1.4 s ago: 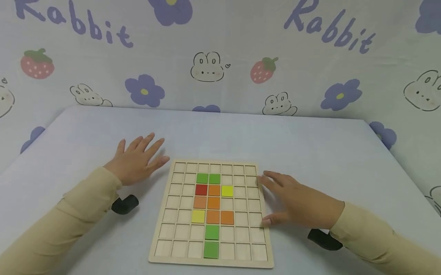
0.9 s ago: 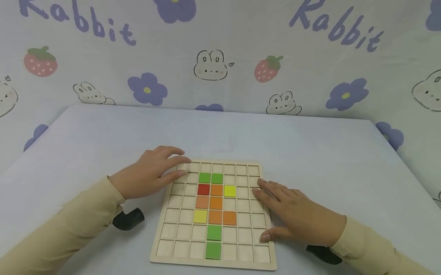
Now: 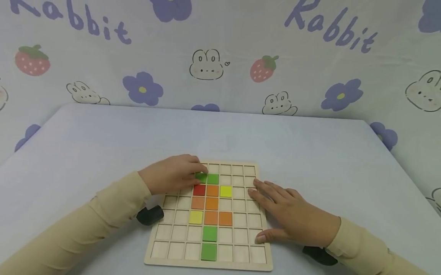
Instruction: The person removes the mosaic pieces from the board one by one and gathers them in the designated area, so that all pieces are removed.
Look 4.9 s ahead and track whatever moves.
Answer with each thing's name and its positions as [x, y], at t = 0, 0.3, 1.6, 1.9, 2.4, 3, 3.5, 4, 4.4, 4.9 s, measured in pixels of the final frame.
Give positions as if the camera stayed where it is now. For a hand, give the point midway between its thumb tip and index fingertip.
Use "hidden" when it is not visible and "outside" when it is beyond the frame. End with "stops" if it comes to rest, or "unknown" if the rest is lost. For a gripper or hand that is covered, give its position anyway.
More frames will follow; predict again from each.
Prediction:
green square tile: [201, 178] [202, 178] [199, 176] [176, 168] [153, 173] stops
left hand: [208, 176] [209, 178] [207, 178] [187, 171] [165, 171] [169, 172] [205, 162] [223, 177] stops

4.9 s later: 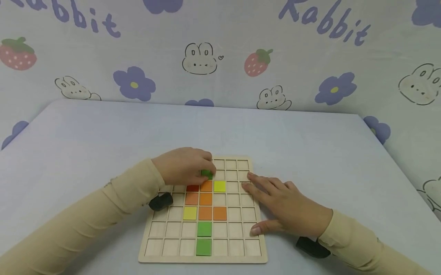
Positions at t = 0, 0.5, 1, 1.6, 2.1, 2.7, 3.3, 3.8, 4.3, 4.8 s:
green square tile: [207, 174] [206, 175] [206, 173] [199, 173] [154, 174] [139, 185] stops
left hand: [215, 174] [214, 175] [213, 175] [208, 174] [168, 176] [152, 187] [163, 177] [195, 175] [202, 185] [201, 184]

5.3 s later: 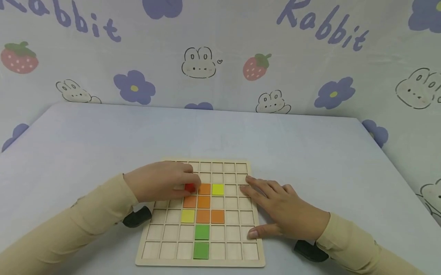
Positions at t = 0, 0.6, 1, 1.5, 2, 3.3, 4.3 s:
red square tile: [189, 187] [145, 160] [126, 169] stops
orange square tile: [205, 189] [205, 189] [205, 189] [205, 189] [205, 189] [206, 191] [189, 180]
left hand: [200, 188] [159, 162] [138, 169] [142, 164] [194, 166] [209, 188] [197, 182]

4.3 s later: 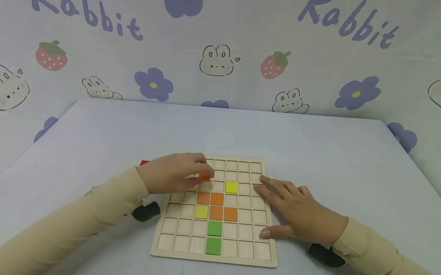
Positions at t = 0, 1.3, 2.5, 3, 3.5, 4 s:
orange square tile: [205, 176] [125, 160] hidden [128, 160] stops
left hand: [212, 179] [136, 163] [205, 164] [235, 183] [239, 185] [237, 187]

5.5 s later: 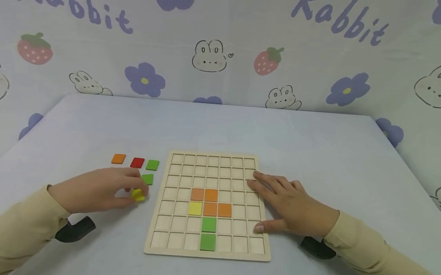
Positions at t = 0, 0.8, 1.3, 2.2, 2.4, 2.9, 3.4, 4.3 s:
light orange square tile: [197, 194] [197, 194] [197, 194] [200, 198] [198, 198] [194, 196] [155, 183] [130, 176]
left hand: [152, 198] [170, 190] [207, 190] [206, 193] [207, 194] [205, 193] [167, 186] [143, 181]

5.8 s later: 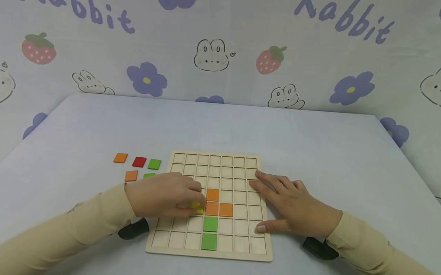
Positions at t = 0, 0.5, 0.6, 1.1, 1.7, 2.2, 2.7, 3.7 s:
yellow square tile: [197, 207] [194, 208] [192, 207] [155, 187] [114, 173] stops
left hand: [206, 205] [204, 207] [202, 207] [166, 186] [129, 173] [129, 172] [181, 174] [222, 195]

